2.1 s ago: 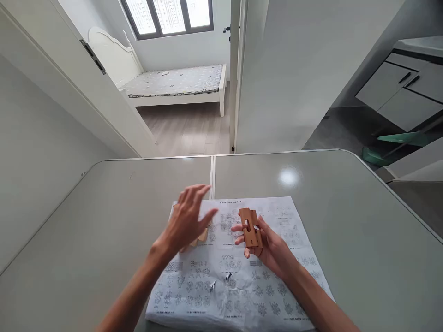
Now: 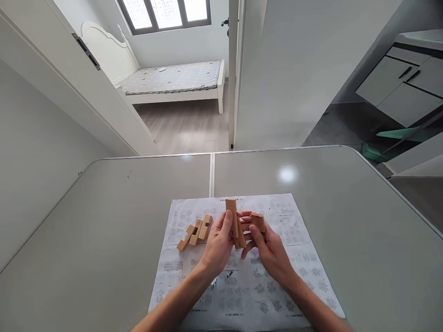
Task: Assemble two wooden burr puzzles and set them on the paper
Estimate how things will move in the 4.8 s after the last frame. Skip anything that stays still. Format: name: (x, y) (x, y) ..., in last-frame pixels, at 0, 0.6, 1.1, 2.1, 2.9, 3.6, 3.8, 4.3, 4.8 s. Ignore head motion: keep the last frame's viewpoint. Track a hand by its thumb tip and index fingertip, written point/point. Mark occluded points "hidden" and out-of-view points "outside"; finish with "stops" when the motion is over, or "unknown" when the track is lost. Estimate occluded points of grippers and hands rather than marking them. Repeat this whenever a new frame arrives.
dark wooden slat with oval hole: (232, 217) (231, 221) (236, 227) hidden hidden (240, 219) (241, 219) (247, 229) (253, 240)
dark notched wooden slat: (239, 232) (235, 228) (239, 228) (247, 217) (242, 214) (253, 220) (253, 221) (251, 234) (261, 254)
dark notched wooden slat: (258, 223) (247, 224) (253, 232) (253, 232) (253, 229) (258, 232) (258, 233) (248, 245) (252, 265)
left hand: (231, 210)/(246, 214) (229, 212)/(239, 230) (234, 215)/(243, 228) (239, 217)/(249, 212) (232, 212)/(245, 211) (242, 220)/(254, 221) (241, 218)/(252, 216) (241, 218)/(256, 233) (253, 234)/(265, 259)
right hand: (251, 226)/(241, 220) (249, 225)/(248, 231) (246, 229)/(249, 236) (254, 223)/(249, 227) (247, 231)/(243, 232) (247, 230)/(245, 235) (246, 231)/(244, 233) (248, 227)/(243, 220) (246, 228)/(245, 232)

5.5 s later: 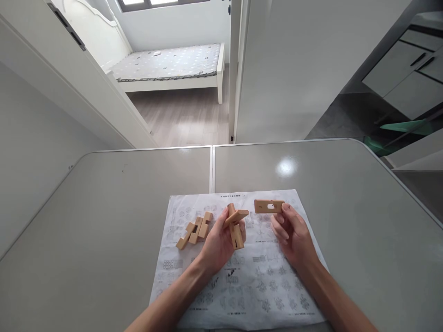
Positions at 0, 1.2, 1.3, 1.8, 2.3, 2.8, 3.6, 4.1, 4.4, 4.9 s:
dark wooden slat with oval hole: (269, 207) (256, 224) (255, 224) (245, 228) (241, 233) (242, 237) (237, 239) (237, 241) (264, 212) (286, 199)
dark notched wooden slat: (237, 218) (237, 229) (236, 229) (250, 227) (253, 234) (257, 236) (250, 242) (242, 240) (266, 208) (289, 198)
dark notched wooden slat: (235, 231) (244, 239) (244, 240) (245, 241) (245, 243) (251, 243) (245, 243) (241, 247) (262, 204) (286, 195)
left hand: (228, 208)/(237, 217) (238, 212)/(245, 229) (238, 213)/(244, 228) (237, 213)/(246, 226) (236, 214)/(247, 221) (241, 218)/(258, 220) (237, 217)/(252, 216) (237, 213)/(255, 221) (232, 207)/(251, 206) (240, 213)/(251, 215)
right hand: (282, 204)/(282, 217) (266, 218)/(270, 232) (265, 219)/(270, 231) (258, 223)/(262, 234) (254, 227)/(257, 236) (255, 225)/(247, 225) (253, 233)/(250, 240) (253, 248)/(252, 257) (266, 221)/(266, 232) (283, 203)/(277, 207)

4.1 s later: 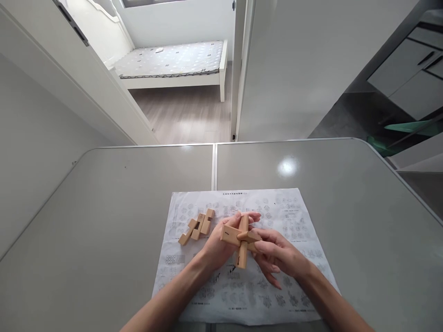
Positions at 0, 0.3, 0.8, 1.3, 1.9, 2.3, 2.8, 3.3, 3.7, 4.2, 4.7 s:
dark wooden slat with oval hole: (239, 237) (266, 209) (289, 196) stops
dark notched wooden slat: (244, 236) (268, 205) (292, 195) stops
dark notched wooden slat: (243, 243) (265, 202) (288, 193) (292, 192) (290, 196) stops
pale notched wooden bar: (188, 232) (188, 232) (188, 232) (188, 232) (188, 232) (188, 232) (196, 233) (223, 232) (222, 228) (192, 212) (199, 209)
pale notched wooden bar: (198, 227) (198, 227) (198, 227) (198, 227) (198, 227) (198, 227) (204, 227) (231, 229) stops
pale wooden bar marked 2: (207, 221) (207, 221) (207, 221) (207, 221) (207, 221) (207, 221) (213, 224) (242, 231) (242, 231) (238, 221) (238, 221)
left hand: (240, 210)/(257, 218) (235, 204)/(254, 203) (242, 210)/(254, 212) (244, 211)/(254, 214) (254, 249)/(261, 256) (196, 239)/(191, 218) (210, 248)/(214, 210) (235, 257)/(236, 211) (229, 247)/(228, 217) (181, 196)/(202, 213) (190, 198)/(214, 200)
right hand: (255, 244)/(254, 253) (269, 218)/(269, 229) (286, 200)/(279, 204) (290, 200)/(284, 204) (270, 212)/(266, 216) (266, 216)/(264, 219) (265, 217)/(263, 221) (249, 231)/(251, 227) (241, 237)/(240, 225) stops

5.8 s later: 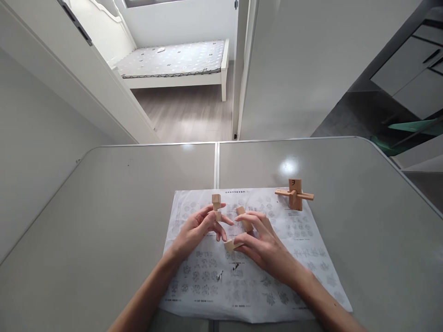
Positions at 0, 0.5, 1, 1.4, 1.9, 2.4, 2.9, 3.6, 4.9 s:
pale notched wooden bar: (217, 207) (221, 216) (233, 225) (236, 232) (235, 236) (234, 238) (231, 235) (226, 223) (233, 228)
pale notched wooden bar: (234, 243) (246, 224) (240, 232) (236, 231) (235, 231) (234, 232) (232, 227) (224, 217) (231, 222)
pale wooden bar marked 2: (244, 219) (244, 219) (244, 219) (244, 219) (244, 219) (244, 219) (244, 219) (245, 224) (243, 231)
left hand: (215, 212)/(226, 204) (222, 218)/(225, 200) (237, 246)/(236, 208) (244, 257)/(241, 217) (233, 232)/(241, 221) (233, 233)/(241, 224) (227, 223)/(237, 222) (236, 239)/(227, 208) (240, 244)/(234, 212)
right hand: (238, 245)/(237, 245) (252, 231)/(245, 221) (248, 236)/(243, 228) (247, 235)/(243, 227) (246, 236)/(242, 228) (247, 235)/(243, 231) (245, 234)/(243, 224) (248, 227)/(242, 220) (248, 234)/(242, 226)

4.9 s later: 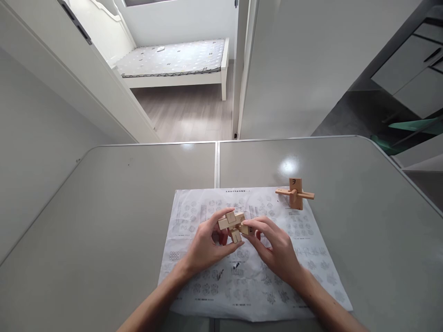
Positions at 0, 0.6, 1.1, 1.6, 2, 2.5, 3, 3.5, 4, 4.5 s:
pale notched wooden bar: (233, 227) (235, 230) (236, 231) (238, 233) (236, 237) (238, 242) (241, 245) (248, 226) (268, 199) (273, 197)
pale notched wooden bar: (231, 221) (233, 224) (234, 225) (235, 227) (236, 230) (237, 235) (237, 242) (246, 224) (269, 198) (273, 198)
pale wooden bar marked 2: (244, 230) (243, 232) (244, 234) (241, 235) (238, 239) (239, 241) (242, 248) (252, 225) (269, 205) (274, 204)
left hand: (240, 243)/(234, 211) (238, 244)/(239, 215) (241, 246)/(240, 216) (244, 247)/(243, 218) (245, 260)/(243, 220) (246, 263)/(246, 224) (246, 264)/(247, 227) (241, 246)/(232, 205) (233, 231)/(232, 207) (233, 231)/(234, 212)
right hand: (249, 234)/(242, 225) (250, 234)/(241, 228) (251, 236)/(240, 230) (248, 241)/(242, 228) (247, 235)/(244, 227) (249, 239)/(246, 241) (249, 238)/(255, 251) (258, 222)/(263, 242) (274, 203)/(269, 215) (277, 204)/(276, 209)

